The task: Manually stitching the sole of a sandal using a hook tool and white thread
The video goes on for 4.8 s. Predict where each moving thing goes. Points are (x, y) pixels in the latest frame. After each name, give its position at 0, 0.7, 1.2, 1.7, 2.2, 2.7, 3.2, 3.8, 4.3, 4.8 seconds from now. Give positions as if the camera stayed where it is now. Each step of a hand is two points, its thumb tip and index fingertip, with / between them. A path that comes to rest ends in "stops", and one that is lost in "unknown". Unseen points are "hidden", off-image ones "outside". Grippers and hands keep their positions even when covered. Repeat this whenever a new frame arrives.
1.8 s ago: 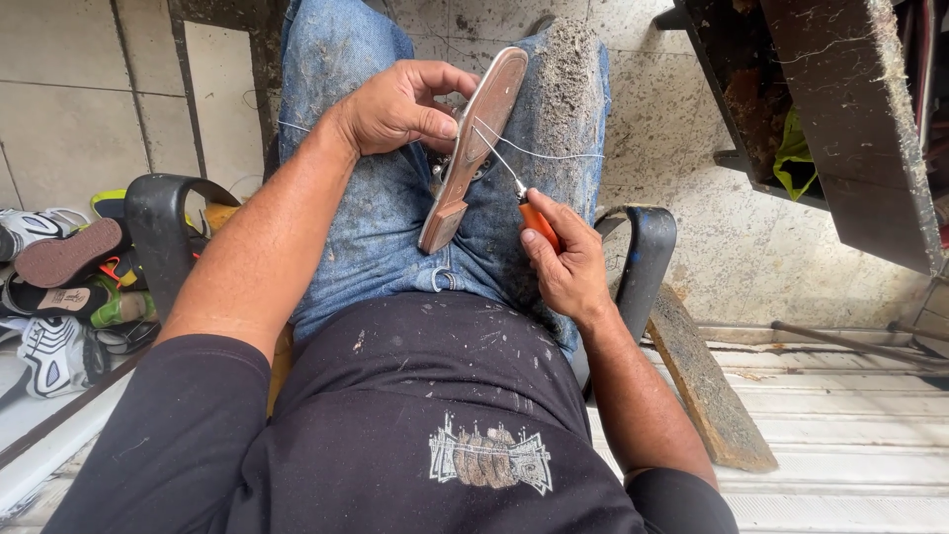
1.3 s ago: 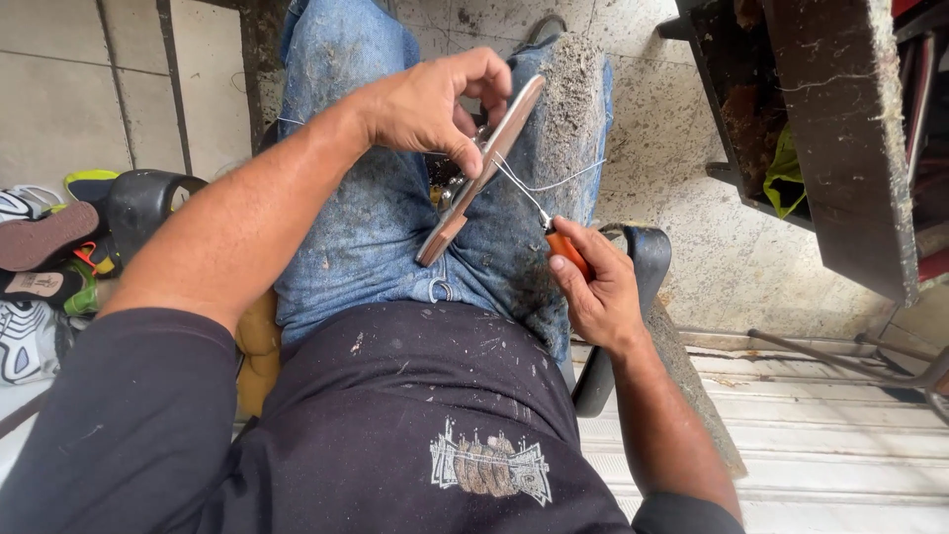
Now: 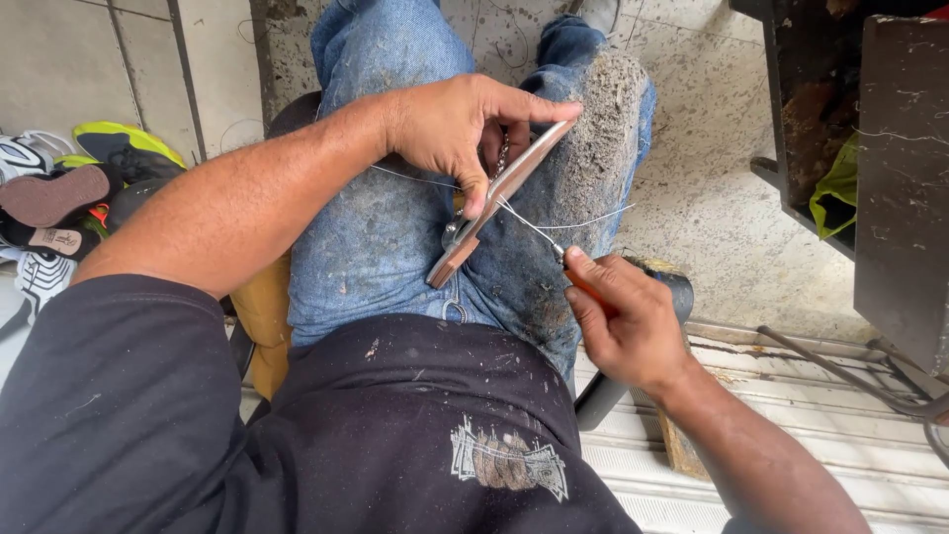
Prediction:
silver beaded sandal with brown sole: (498, 193) (497, 198) (497, 197) (497, 193) (495, 194) (497, 210) (500, 228) (501, 219) (493, 207) (491, 196)
orange-handled hook tool: (569, 263) (558, 256) (556, 254) (568, 267) (568, 270) (583, 292) (584, 308) (584, 302) (552, 264) (542, 245)
white thread: (556, 227) (556, 227) (556, 227) (556, 227) (556, 227) (556, 227) (350, 167) (357, 157) (346, 146) (332, 141)
left hand: (473, 226)/(574, 115) (470, 222)/(573, 109) (472, 221)/(574, 108) (474, 218)/(574, 105) (474, 215)/(573, 102) (499, 240)/(544, 85) (492, 217)/(493, 114) (503, 210)/(521, 136) (498, 194)/(521, 136) (491, 186)/(522, 139)
right hand: (574, 293)/(569, 254) (567, 290)/(566, 251) (563, 292)/(563, 252) (566, 291)/(565, 249) (567, 286)/(564, 245) (573, 303)/(575, 264) (572, 316)/(580, 281) (573, 309)/(581, 275) (563, 300)/(552, 268) (554, 283)/(548, 251)

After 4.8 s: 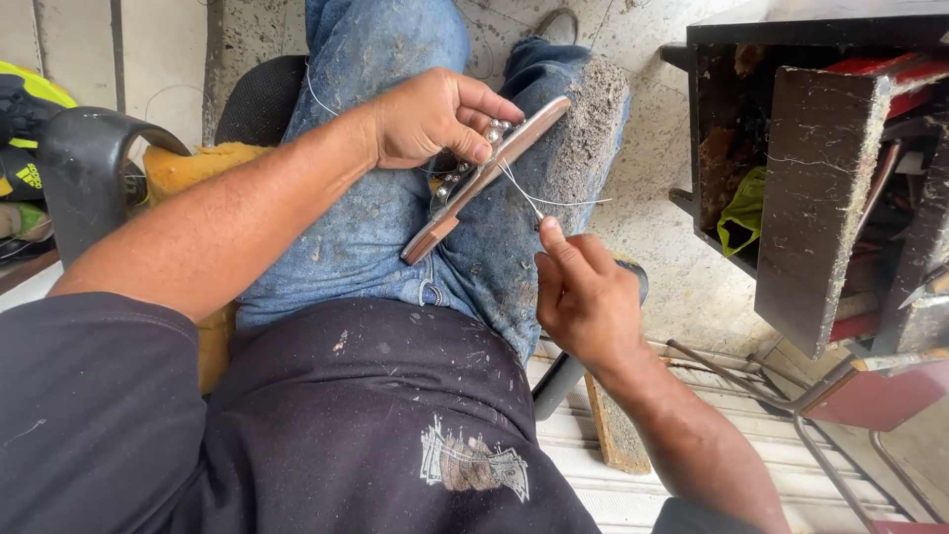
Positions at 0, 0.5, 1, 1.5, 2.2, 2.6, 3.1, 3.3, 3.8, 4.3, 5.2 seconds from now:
silver beaded sandal with brown sole: (485, 175) (483, 185) (506, 204) (505, 202) (532, 191) (532, 194) (524, 194) (516, 190) (513, 179) (470, 167) (474, 172)
orange-handled hook tool: (540, 220) (549, 246) hidden hidden hidden hidden hidden hidden (605, 305) (563, 322) (483, 353)
white thread: (322, 102) (330, 106) (486, 189) (507, 218) (361, 137) (362, 140) (352, 143) (346, 139) (348, 143) (516, 177) (510, 201)
left hand: (488, 165)/(519, 125) (495, 174)/(521, 124) (459, 210)/(462, 185) (476, 215)/(480, 228) (524, 215)/(542, 178) (513, 204)/(534, 182) (496, 213)/(522, 195) (507, 235)/(504, 203) (512, 200)/(495, 181) (476, 154)/(451, 148) (484, 159)/(459, 150)
right hand: (545, 258)/(548, 224) (543, 256)/(548, 228) (554, 224)/(555, 238) (552, 215)/(557, 235) (551, 209)/(565, 239) (549, 210)/(561, 243) (545, 213)/(544, 228) (523, 223)/(538, 217) (516, 200)/(554, 220) (457, 298)/(492, 244) (532, 281)/(554, 289)

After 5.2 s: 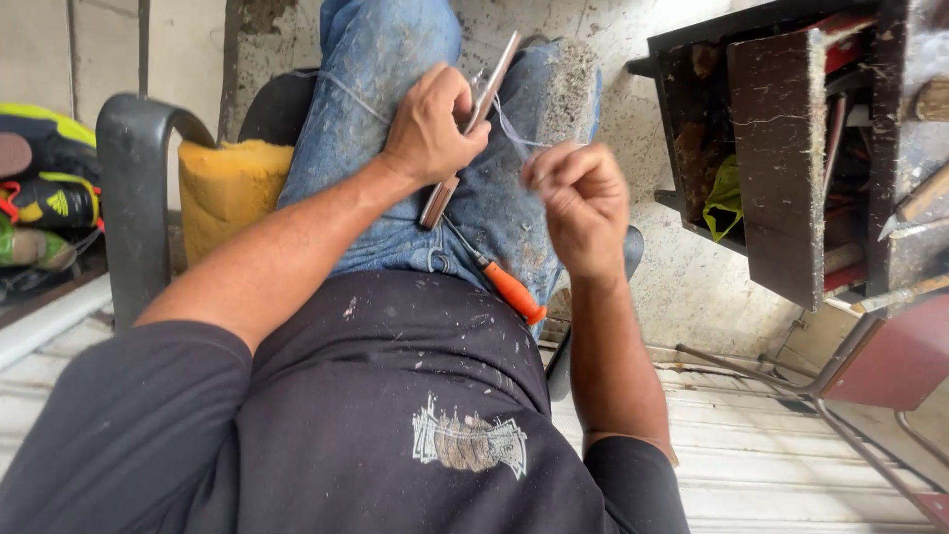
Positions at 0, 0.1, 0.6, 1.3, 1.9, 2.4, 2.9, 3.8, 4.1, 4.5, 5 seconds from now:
silver beaded sandal with brown sole: (474, 126) (478, 120) (463, 118) (462, 124) (462, 119) (462, 119) (462, 119) (462, 119) (454, 171) (484, 119) (481, 118)
orange-handled hook tool: (503, 282) (503, 282) (503, 282) (503, 282) (503, 282) (503, 282) (503, 282) (503, 282) (502, 274) (547, 231) (535, 186)
white thread: (512, 133) (513, 143) (525, 106) (527, 104) (435, 88) (446, 79) (503, 87) (338, 63) (545, 108) stops
left hand: (483, 120)/(460, 108) (484, 115)/(463, 99) (469, 107)/(459, 85) (455, 93)/(446, 91) (343, 102)/(341, 104) (404, 113)/(403, 49) (452, 91)/(454, 132) (226, 95)/(109, 2) (499, 133)/(485, 32) (474, 120)/(496, 42) (474, 128)/(495, 44)
right hand: (541, 182)/(561, 186) (518, 204)/(543, 199) (551, 149)/(588, 97) (643, 155)/(658, 146) (527, 100)/(538, 106) (523, 109)/(534, 125) (571, 107)/(558, 121) (558, 178)/(567, 170) (496, 290)/(510, 276) (545, 250)/(543, 220) (524, 200)/(531, 169)

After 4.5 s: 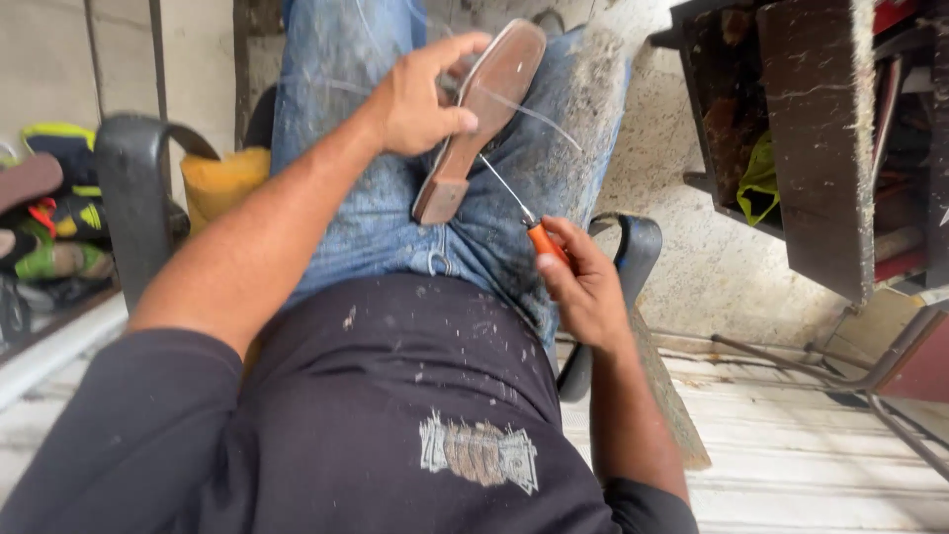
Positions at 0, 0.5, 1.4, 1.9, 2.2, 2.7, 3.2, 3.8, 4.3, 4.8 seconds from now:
silver beaded sandal with brown sole: (480, 122) (478, 121) (484, 135) (491, 142) (492, 140) (497, 142) (495, 139) stops
orange-handled hook tool: (541, 240) (527, 193) (541, 194) (562, 212) (567, 207) (579, 194) (580, 180) (578, 175) (576, 174) (560, 159)
left hand: (470, 123)/(488, 41) (470, 131)/(488, 43) (467, 149)/(497, 71) (483, 166)/(527, 92) (481, 163)/(532, 90) (485, 164)/(531, 103) stops
right hand: (545, 257)/(544, 226) (523, 205)/(530, 172) (549, 209)/(542, 177) (562, 238)/(560, 196) (564, 232)/(562, 193) (578, 223)/(569, 188) (578, 209)/(569, 177) (573, 207)/(566, 171) (572, 204)/(564, 172) (570, 203)/(563, 164)

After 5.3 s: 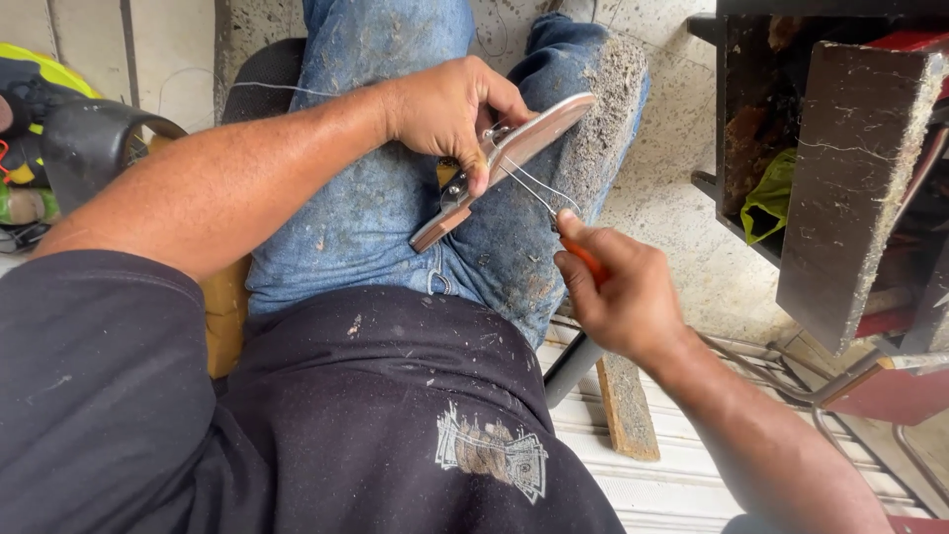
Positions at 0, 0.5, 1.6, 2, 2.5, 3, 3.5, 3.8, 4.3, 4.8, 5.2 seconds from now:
silver beaded sandal with brown sole: (498, 162) (501, 165) (493, 196) (523, 186) (505, 206) (501, 185) (503, 184) (505, 188) (500, 183) (502, 174) (508, 172)
white thread: (543, 184) (543, 184) (543, 184) (311, 154) (328, 152) (381, 198) (504, 139) (513, 137) (501, 135) (322, 126) (318, 129)
left hand: (482, 203)/(539, 148) (483, 203)/(539, 148) (402, 175)/(354, 102) (523, 215)/(544, 155) (511, 255)/(506, 165) (298, 130)/(324, 140) (472, 128)/(448, 158) (480, 146)/(481, 152) (479, 149)/(475, 157) (530, 136)/(524, 106) (538, 137)/(506, 122)
right hand: (566, 258)/(563, 223) (561, 256)/(560, 220) (534, 205)/(531, 211) (561, 193)/(553, 194) (546, 204)/(544, 190) (547, 180)/(543, 174) (550, 178)/(544, 169) (548, 178)/(544, 181) (541, 173)/(545, 191) (541, 166)/(542, 183) (547, 173)/(559, 201)

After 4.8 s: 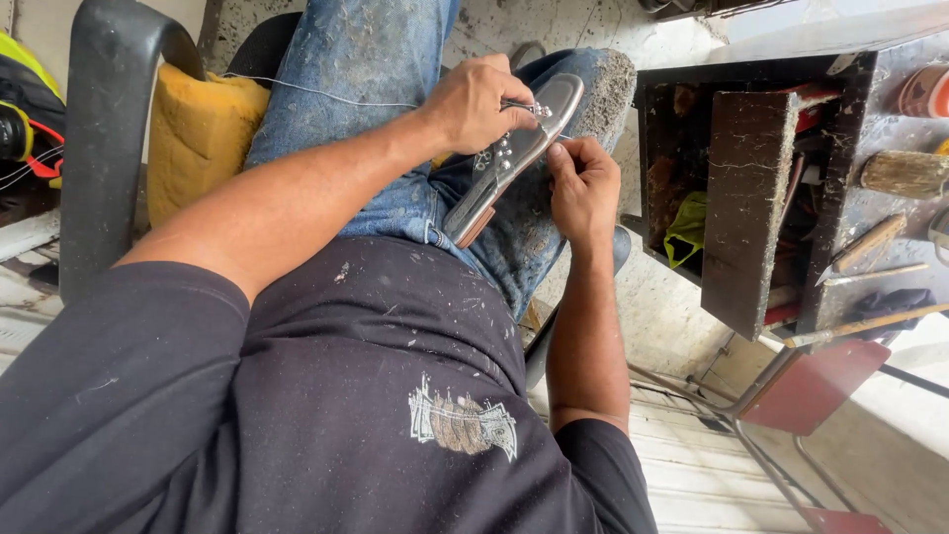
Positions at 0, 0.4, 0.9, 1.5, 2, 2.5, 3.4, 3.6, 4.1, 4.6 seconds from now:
silver beaded sandal with brown sole: (513, 157) (521, 152) (522, 162) (520, 163) (524, 157) (522, 159) (529, 147) (520, 143) (484, 138) (499, 123)
orange-handled hook tool: hidden hidden hidden hidden hidden (586, 248) (593, 242) (601, 254) (620, 285) (489, 262)
white thread: (356, 102) (358, 100) (454, 73) (523, 129) (363, 107) (356, 105) (364, 110) (365, 114) (524, 96) (547, 104)
left hand: (537, 128)/(530, 105) (547, 124)/(518, 114) outside (505, 151)/(474, 161) (532, 157)/(534, 119) (537, 150)/(545, 115) (543, 187)/(517, 134) (527, 162)/(509, 124) (494, 127)/(490, 107) (502, 120)/(501, 85)
right hand: (551, 146)/(551, 160) (557, 150)/(568, 172) (557, 153)/(564, 176) (558, 154)/(561, 174) (555, 150)/(563, 172) (554, 150)/(561, 171) (541, 150)/(549, 163) (530, 139)/(555, 163) (569, 198)/(602, 198) (555, 115)/(582, 117)

